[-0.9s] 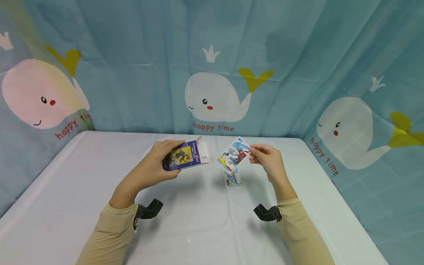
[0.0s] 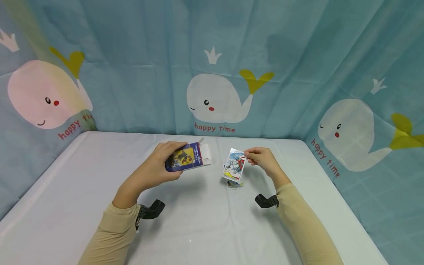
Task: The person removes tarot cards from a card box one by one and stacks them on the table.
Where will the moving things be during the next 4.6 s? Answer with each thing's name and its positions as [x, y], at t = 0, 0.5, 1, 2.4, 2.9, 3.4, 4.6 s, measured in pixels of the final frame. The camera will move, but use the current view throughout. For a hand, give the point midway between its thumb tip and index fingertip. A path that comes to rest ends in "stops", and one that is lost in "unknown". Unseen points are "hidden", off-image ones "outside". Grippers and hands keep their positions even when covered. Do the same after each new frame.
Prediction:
purple tarot card box: [185, 158] [186, 158] [187, 158] [188, 159] [188, 159] [190, 161] [194, 164]
tarot card with knight on horse: [235, 165] [236, 170] [235, 172] [232, 176] stops
left hand: [179, 158] [180, 159] [182, 159] [182, 160] [183, 160] [184, 162] [189, 165]
right hand: [241, 154] [238, 158] [235, 160] [231, 165] [234, 161] [226, 160] [211, 164]

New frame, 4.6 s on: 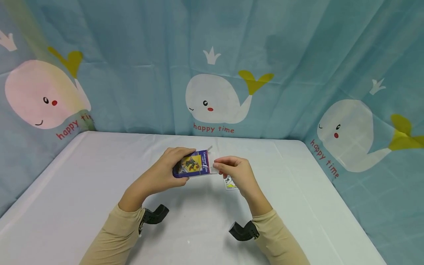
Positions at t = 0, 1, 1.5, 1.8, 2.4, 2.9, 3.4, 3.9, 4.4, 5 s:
purple tarot card box: [192, 164] [195, 165] [191, 163] [189, 161] [187, 159] [185, 158] [184, 157] stops
tarot card with red-clad figure: hidden hidden [213, 160] [214, 158] [215, 155] [216, 152] [220, 148] [227, 146] [234, 143] [236, 147]
left hand: [188, 165] [189, 166] [186, 163] [184, 162] [182, 160] [179, 159] [178, 158] stops
right hand: [210, 164] [209, 168] [216, 164] [220, 160] [221, 160] [226, 157] [235, 152] [241, 148] [249, 145] [252, 145]

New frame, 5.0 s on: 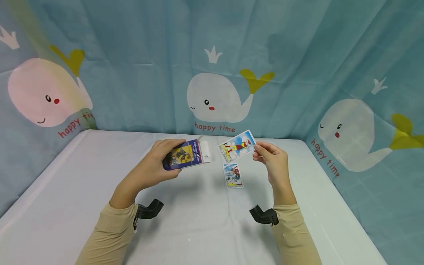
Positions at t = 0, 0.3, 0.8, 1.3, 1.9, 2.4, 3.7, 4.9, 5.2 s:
tarot card with red-clad figure: [237, 146] [238, 151] [235, 161] [234, 165] [232, 168] [234, 170] [233, 173] [232, 174] [232, 177]
right hand: [253, 144] [252, 146] [246, 152] [241, 152] [236, 155] [235, 157] [233, 162] stops

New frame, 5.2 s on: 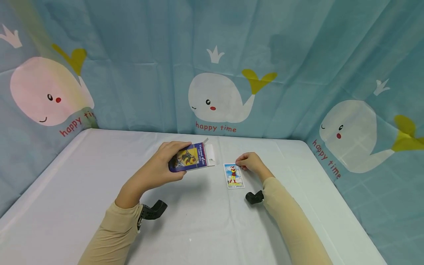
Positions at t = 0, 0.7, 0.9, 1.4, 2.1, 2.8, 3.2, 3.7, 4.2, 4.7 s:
purple tarot card box: [189, 158] [190, 159] [190, 159] [191, 159] [195, 162] [197, 163] [196, 161] [193, 160] [192, 158] [190, 157]
left hand: [183, 158] [185, 160] [185, 159] [186, 160] [191, 162] [192, 164] [191, 162] [188, 160] [186, 159] [185, 158]
right hand: [233, 163] [234, 153] [229, 153] [220, 157] [212, 160] [211, 163] [216, 162] [221, 160] [223, 158] [227, 157]

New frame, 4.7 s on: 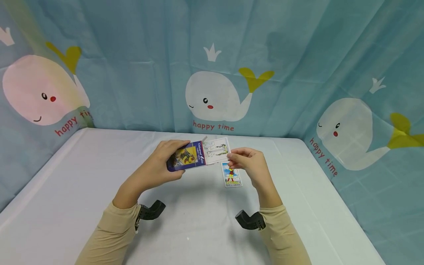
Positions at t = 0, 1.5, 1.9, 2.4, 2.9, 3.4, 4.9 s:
white line-drawing tarot card: [216, 150] [236, 139] [242, 145] [238, 158] [236, 163] [237, 166] [233, 172]
right hand: [224, 155] [250, 142] [256, 143] [247, 149] [242, 153] [240, 154] [231, 161]

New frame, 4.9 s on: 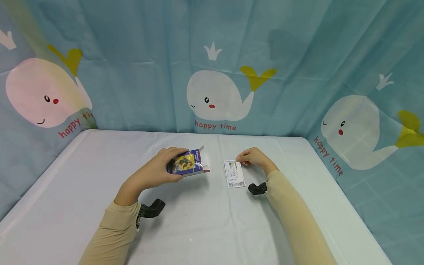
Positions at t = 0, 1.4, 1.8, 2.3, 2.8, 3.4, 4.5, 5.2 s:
purple tarot card box: [185, 163] [187, 163] [186, 163] [187, 164] [188, 164] [191, 165] stops
white line-drawing tarot card: [235, 173] [234, 176] [233, 181] stops
left hand: [181, 164] [181, 165] [181, 165] [183, 166] [183, 166] [186, 167] stops
right hand: [233, 161] [232, 163] [234, 159] [231, 158] [221, 160] [214, 165] [209, 170] [214, 167]

